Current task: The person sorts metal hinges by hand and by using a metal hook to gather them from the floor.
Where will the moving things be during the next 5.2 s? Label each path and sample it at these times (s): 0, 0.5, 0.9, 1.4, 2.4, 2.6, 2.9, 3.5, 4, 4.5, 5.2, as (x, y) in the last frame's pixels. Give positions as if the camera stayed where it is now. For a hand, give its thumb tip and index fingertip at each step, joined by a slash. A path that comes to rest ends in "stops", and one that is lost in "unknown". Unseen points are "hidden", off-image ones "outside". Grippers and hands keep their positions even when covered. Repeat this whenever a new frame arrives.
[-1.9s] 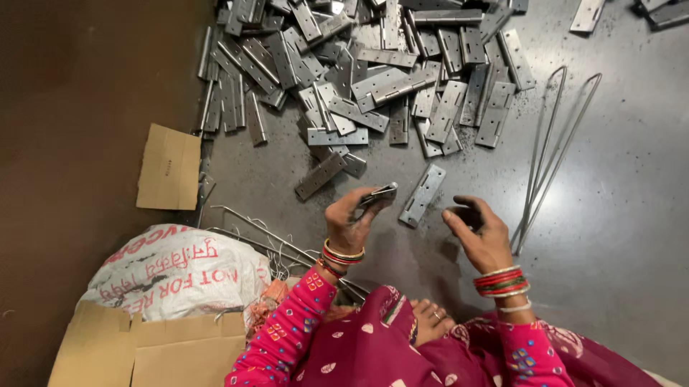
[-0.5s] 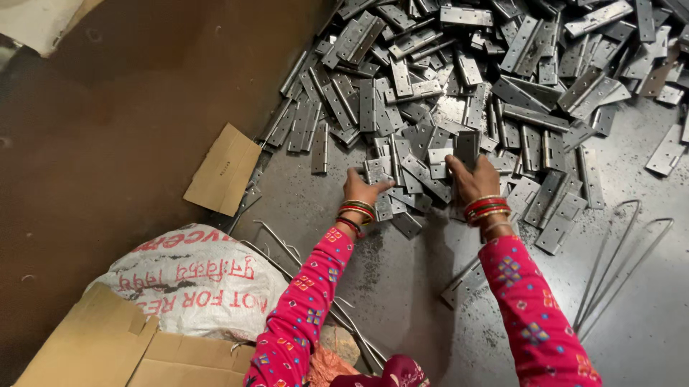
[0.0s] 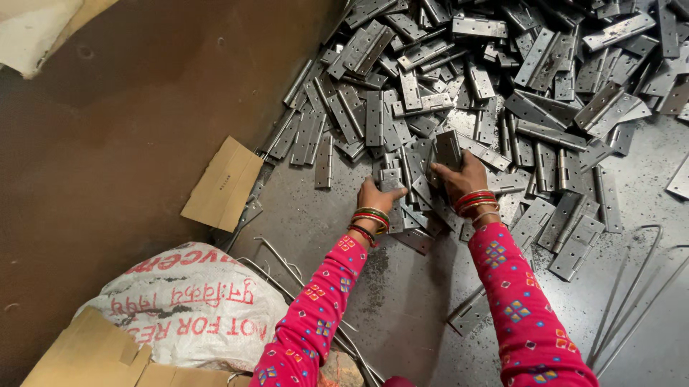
stack of steel hinges: (448, 152) (416, 197) (440, 252) (526, 351) outside (528, 385) outside outside (514, 385) outside outside
left hand: (407, 190)/(384, 182) (413, 220)/(388, 203) (444, 268)/(426, 237) (509, 377)/(501, 304) outside/(506, 358) (499, 385)/(508, 347) outside outside/(536, 376) (485, 376)/(500, 344) outside/(576, 386) outside
right hand: (430, 165)/(451, 158) (407, 203)/(425, 202) (452, 252)/(450, 242) (495, 380)/(539, 324) outside/(525, 373) outside/(532, 376) outside outside outside/(529, 371) outside/(572, 385) outside

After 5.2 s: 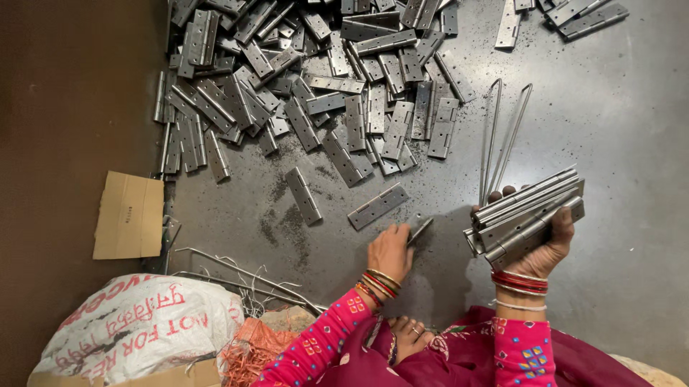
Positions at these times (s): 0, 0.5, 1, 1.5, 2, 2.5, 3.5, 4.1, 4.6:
stack of steel hinges: (527, 215) (513, 218) outside outside hidden hidden hidden hidden hidden
stack of steel hinges: (420, 230) (406, 207) (364, 211) (426, 228) (497, 198) (484, 203) (468, 231) (478, 220) (480, 219)
steel hinge: (378, 206) (378, 206) (378, 206) (378, 206) (391, 186) (389, 177) (440, 209) hidden hidden
steel hinge: (304, 196) (304, 196) (304, 196) (304, 196) (304, 196) (304, 196) (304, 196) (313, 169) (323, 156)
left hand: (412, 246)/(406, 231) (400, 218)/(394, 210) (362, 212)/(362, 214) (420, 237)/(420, 232) (389, 198)/(383, 175) (391, 184)/(384, 178) (447, 192)/(443, 185) (330, 175)/(300, 167) (326, 154)/(318, 156)
right hand: (569, 212)/(530, 187) (552, 214)/(518, 188) outside (440, 222)/(452, 211) (485, 192)/(504, 189) (478, 192)/(492, 187) (481, 192)/(458, 199) (467, 200)/(467, 201) (468, 198)/(469, 199)

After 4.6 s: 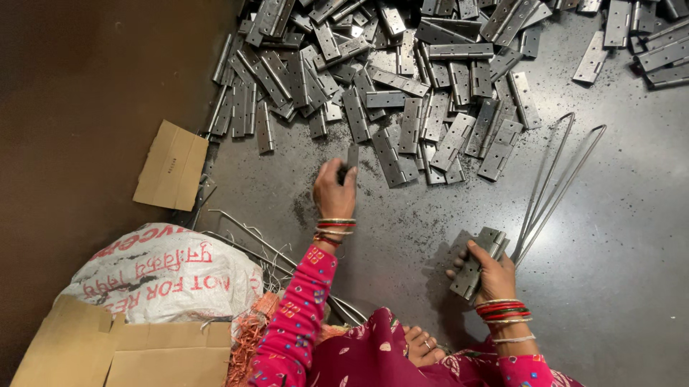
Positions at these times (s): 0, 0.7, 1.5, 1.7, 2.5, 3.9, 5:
stack of steel hinges: (479, 263) (470, 256) (487, 259) (486, 261) (514, 246) (500, 254) (508, 254)
steel hinge: (389, 157) (389, 157) (397, 163) (399, 172) hidden hidden hidden
left hand: (355, 169)/(348, 168) (458, 225)/(456, 222) (369, 150)/(366, 142) (380, 158)/(380, 153) (444, 144)/(428, 126) (490, 202)/(484, 197) (411, 136)/(397, 134)
right hand: (473, 242)/(474, 243) (475, 236)/(466, 232) (481, 238)/(481, 234) (483, 240)/(483, 236) (521, 241)/(508, 221) (509, 238)/(505, 227) (518, 237)/(512, 229)

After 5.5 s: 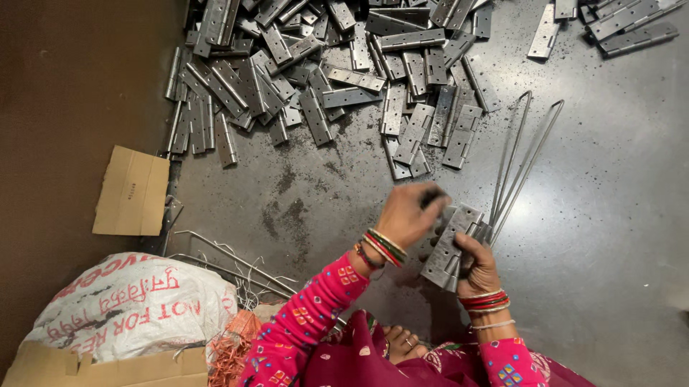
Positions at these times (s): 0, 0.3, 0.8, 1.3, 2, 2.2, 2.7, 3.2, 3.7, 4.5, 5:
stack of steel hinges: (454, 247) (456, 247) (450, 247) (451, 246) (467, 241) (469, 253) (461, 247) (453, 249) (456, 248) outside outside
steel hinge: (413, 133) (419, 124) (415, 128) (378, 151) (466, 228) hidden hidden hidden hidden hidden hidden
steel hinge: (393, 110) (393, 110) (393, 110) (393, 110) (393, 110) (393, 110) (383, 132) (376, 144) (377, 193) hidden hidden
left hand: (445, 198)/(440, 198) (424, 144)/(409, 133) (414, 148)/(403, 133) (381, 163)/(374, 156) (465, 242)/(448, 230) (436, 147)/(415, 151) (384, 126)/(372, 118) (368, 143)/(361, 128) (382, 177)/(386, 169) (433, 233)/(430, 202) (384, 175)/(394, 162)
right hand: (462, 236)/(454, 223) (461, 236)/(451, 226) (452, 236)/(447, 227) (457, 235)/(451, 222) (485, 234)/(469, 226) (490, 244)/(458, 225) (474, 238)/(445, 225) (467, 239)/(441, 224) (470, 236)/(444, 223) outside (529, 235)/(548, 221)

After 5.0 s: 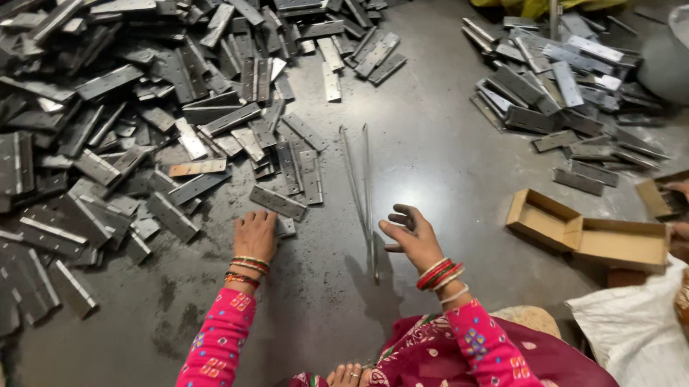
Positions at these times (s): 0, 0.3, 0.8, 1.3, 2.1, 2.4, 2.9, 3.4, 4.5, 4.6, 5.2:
two-pronged metal wire hook: (362, 201) (362, 201) (362, 201) (362, 201) (362, 201) (362, 201) (362, 201) (369, 178) (382, 171) (382, 171) (289, 137)
steel hinge: (274, 227) (279, 225) (270, 232) (318, 242) (315, 263) (332, 278) (255, 268) (313, 315) (218, 273) (236, 271) (232, 247)
left hand: (270, 234)/(273, 219) (282, 233)/(273, 225) (270, 233)/(263, 230) (324, 246)/(313, 239) (313, 258)/(313, 243) (340, 291)/(331, 281) (260, 277)/(246, 275) (319, 328)/(310, 319) (224, 264)/(208, 264) (239, 264)/(227, 269) (260, 254)/(228, 245)
right hand: (386, 225)/(396, 209) (355, 232)/(367, 206) (348, 239)/(355, 218) (328, 270)/(327, 241) (330, 275)/(317, 264) (360, 234)/(356, 219) (365, 231)/(369, 215) (392, 233)/(399, 210) (385, 213)/(402, 196) (400, 211)/(419, 193) (333, 174)/(334, 153)

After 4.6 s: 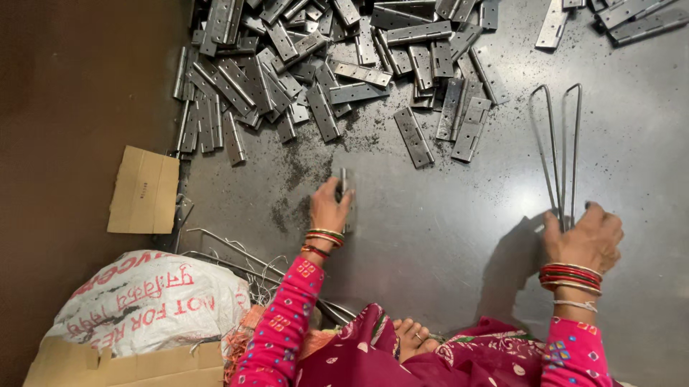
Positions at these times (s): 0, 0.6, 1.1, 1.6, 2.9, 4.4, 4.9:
two-pronged metal wire hook: (560, 163) (482, 82) outside (418, 80) outside outside (241, 16)
steel hinge: (343, 193) (359, 173) (350, 157) (347, 158) (339, 146) hidden hidden
left hand: (348, 188)/(335, 187) (370, 188)/(347, 166) (362, 172)/(339, 146) (358, 171)/(335, 150) (356, 158)/(334, 137) (347, 198)/(337, 171) (343, 191)/(330, 164)
right hand: (545, 219)/(584, 211) (490, 141)/(503, 117) outside (444, 141)/(452, 122) (486, 45)/(505, 29) (284, 36)/(267, 22) (298, 51)/(289, 35)

